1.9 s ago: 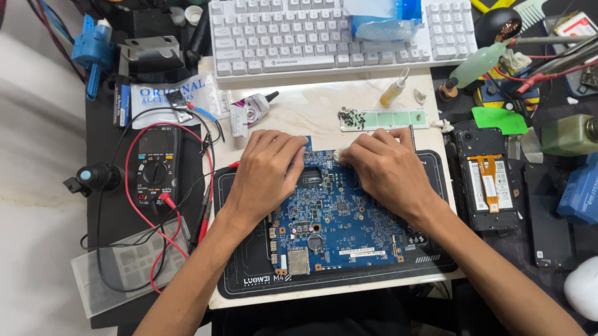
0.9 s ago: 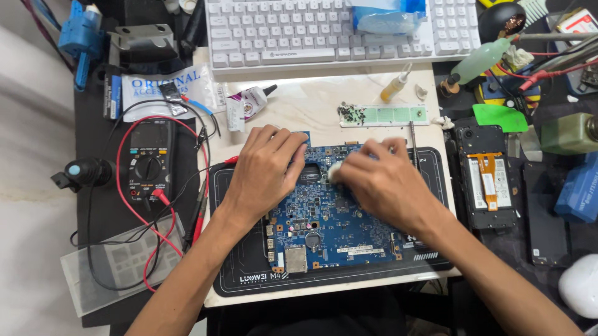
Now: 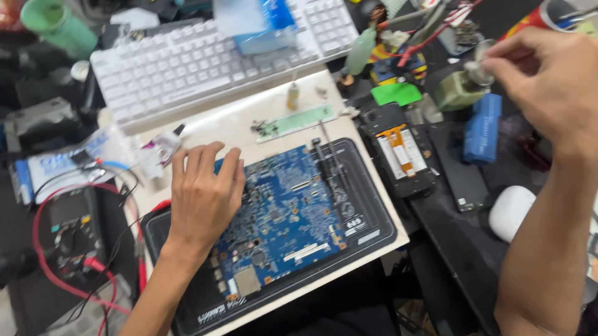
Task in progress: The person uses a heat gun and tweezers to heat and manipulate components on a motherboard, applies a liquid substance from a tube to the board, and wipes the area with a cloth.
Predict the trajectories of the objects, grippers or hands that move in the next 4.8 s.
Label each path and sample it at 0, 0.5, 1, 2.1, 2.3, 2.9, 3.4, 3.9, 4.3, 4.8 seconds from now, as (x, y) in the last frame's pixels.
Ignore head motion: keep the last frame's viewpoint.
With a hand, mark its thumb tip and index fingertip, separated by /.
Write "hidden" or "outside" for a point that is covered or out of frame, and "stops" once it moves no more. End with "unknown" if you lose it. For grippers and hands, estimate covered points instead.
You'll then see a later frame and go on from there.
small white cloth wad: (475, 69) (495, 71) (501, 72) (497, 73) (496, 74) (495, 75) (307, 163) (255, 183) (253, 194) (242, 192)
left hand: (240, 167)/(235, 152) (413, 154)/(408, 134) (480, 109)/(477, 70) (480, 102)/(475, 71) (480, 102)/(475, 73) (478, 113)/(469, 55) (233, 134)/(231, 111) (200, 171)/(192, 154) (201, 173)/(195, 155) (206, 172)/(197, 157)
right hand: (474, 67)/(476, 56) (504, 70)/(507, 60) (516, 74)/(512, 61) (513, 74)/(513, 61) (513, 74)/(511, 62) (511, 76)/(512, 62) (328, 166)/(318, 155) (260, 198)/(256, 189) (264, 199)/(257, 189) (253, 196)/(248, 186)

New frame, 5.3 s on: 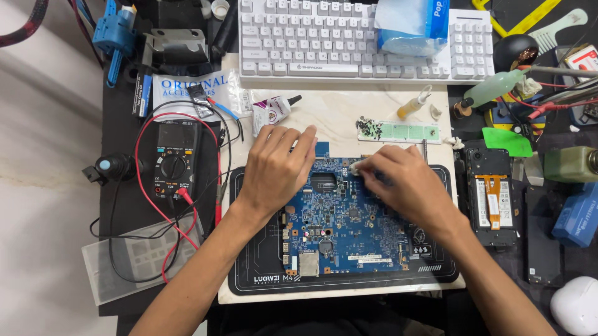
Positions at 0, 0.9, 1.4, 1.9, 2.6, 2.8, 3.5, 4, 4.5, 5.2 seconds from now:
small white cloth wad: (356, 168) (343, 171) (335, 175) (343, 184) (340, 180) (334, 200) (365, 175) (340, 182) (340, 178) (336, 154)
right hand: (360, 181)/(360, 173) (349, 186)/(347, 175) (343, 187)/(338, 175) (356, 194)/(348, 181) (345, 190)/(341, 178) (346, 214)/(340, 201) (380, 189)/(367, 179) (346, 193)/(341, 184) (349, 185)/(345, 177) (341, 169)/(341, 160)

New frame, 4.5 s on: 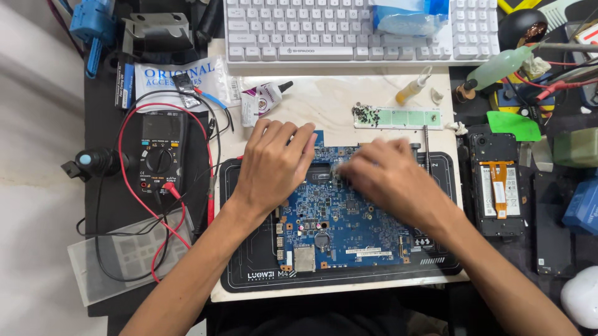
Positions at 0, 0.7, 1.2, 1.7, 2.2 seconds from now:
small white cloth wad: (340, 170) (335, 145) (349, 159) (352, 151) (357, 153)
right hand: (349, 177)/(345, 169) (341, 161)/(340, 151) (357, 174)/(354, 164) (359, 160)/(358, 151) (368, 160)/(363, 150)

